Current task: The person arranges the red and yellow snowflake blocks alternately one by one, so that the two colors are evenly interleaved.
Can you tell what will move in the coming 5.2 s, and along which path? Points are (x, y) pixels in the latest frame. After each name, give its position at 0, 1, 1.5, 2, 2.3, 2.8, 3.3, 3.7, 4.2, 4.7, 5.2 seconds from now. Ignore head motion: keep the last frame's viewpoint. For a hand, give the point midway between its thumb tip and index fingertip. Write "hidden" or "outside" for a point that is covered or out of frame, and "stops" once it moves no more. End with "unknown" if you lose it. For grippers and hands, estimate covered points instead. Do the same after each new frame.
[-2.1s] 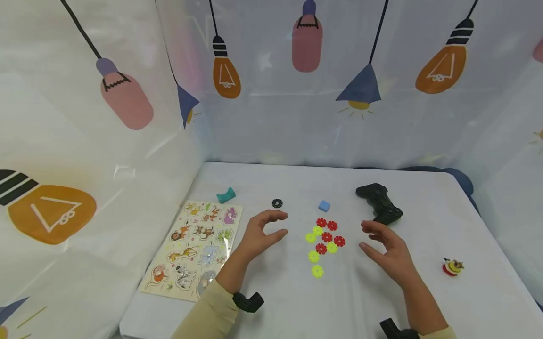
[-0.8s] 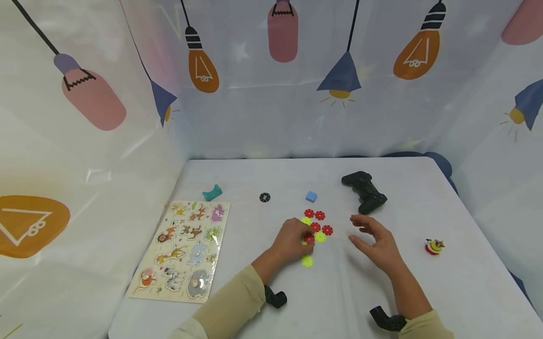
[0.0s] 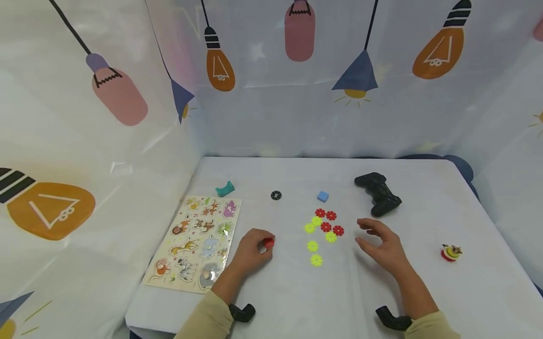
yellow snowflake block: (312, 246) (312, 246) (312, 245) (281, 246) stops
red snowflake block: (339, 231) (339, 231) (339, 231) (339, 231) (339, 231) (339, 231) (339, 231) (339, 231) (331, 228) (294, 246) (291, 246)
right hand: (361, 232) (319, 254) (310, 248) (278, 246) (276, 247) (320, 225) (346, 230) (341, 229) (332, 227) (293, 246) (295, 245)

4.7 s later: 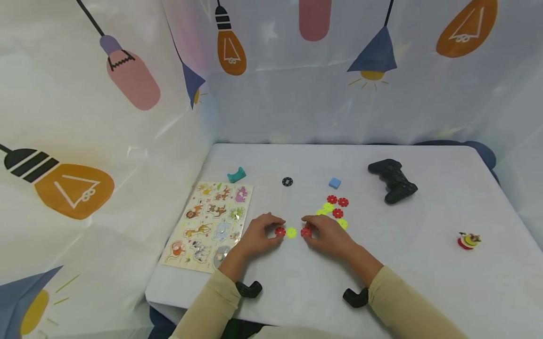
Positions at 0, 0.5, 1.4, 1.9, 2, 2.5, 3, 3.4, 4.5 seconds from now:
yellow snowflake block: hidden hidden (326, 241) (315, 233) stops
red snowflake block: (338, 213) (338, 213) (338, 213) (338, 213) (338, 213) (338, 213) (338, 213) (336, 214) (328, 233)
right hand: (304, 233) (306, 232) (324, 241) (313, 234) (312, 234) (345, 211) (339, 212) (336, 214) (348, 221)

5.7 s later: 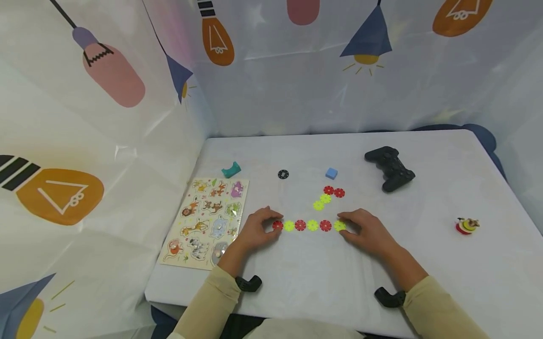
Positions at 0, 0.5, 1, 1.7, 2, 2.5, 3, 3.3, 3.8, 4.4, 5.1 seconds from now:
red snowflake block: (339, 193) (339, 193) (339, 193) (340, 194) (346, 199) (353, 224) stops
yellow snowflake block: (318, 205) (318, 205) (318, 205) (318, 205) (318, 205) (318, 205) (318, 205) (318, 205) (318, 205) (335, 205) (368, 225)
right hand: (342, 227) (343, 223) (346, 195) (342, 192) (348, 198) (355, 224) (342, 211) (318, 207) (315, 207) (334, 207) (369, 227)

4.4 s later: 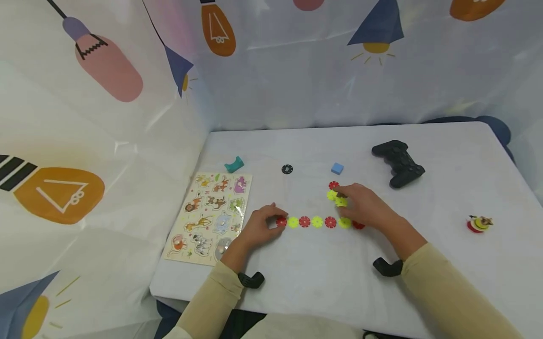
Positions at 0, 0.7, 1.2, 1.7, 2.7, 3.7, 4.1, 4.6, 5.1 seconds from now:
yellow snowflake block: (341, 202) (375, 222) stops
red snowflake block: (333, 186) (333, 186) (333, 186) (334, 185) (391, 221) hidden hidden (392, 221) (392, 221)
yellow snowflake block: (332, 195) (332, 195) (332, 195) (332, 195) (332, 195) (332, 195) (328, 194) (397, 206) (410, 220)
right hand: (340, 204) (376, 225) (352, 191) (333, 186) (391, 219) (330, 196) (327, 195) (397, 207) (410, 222)

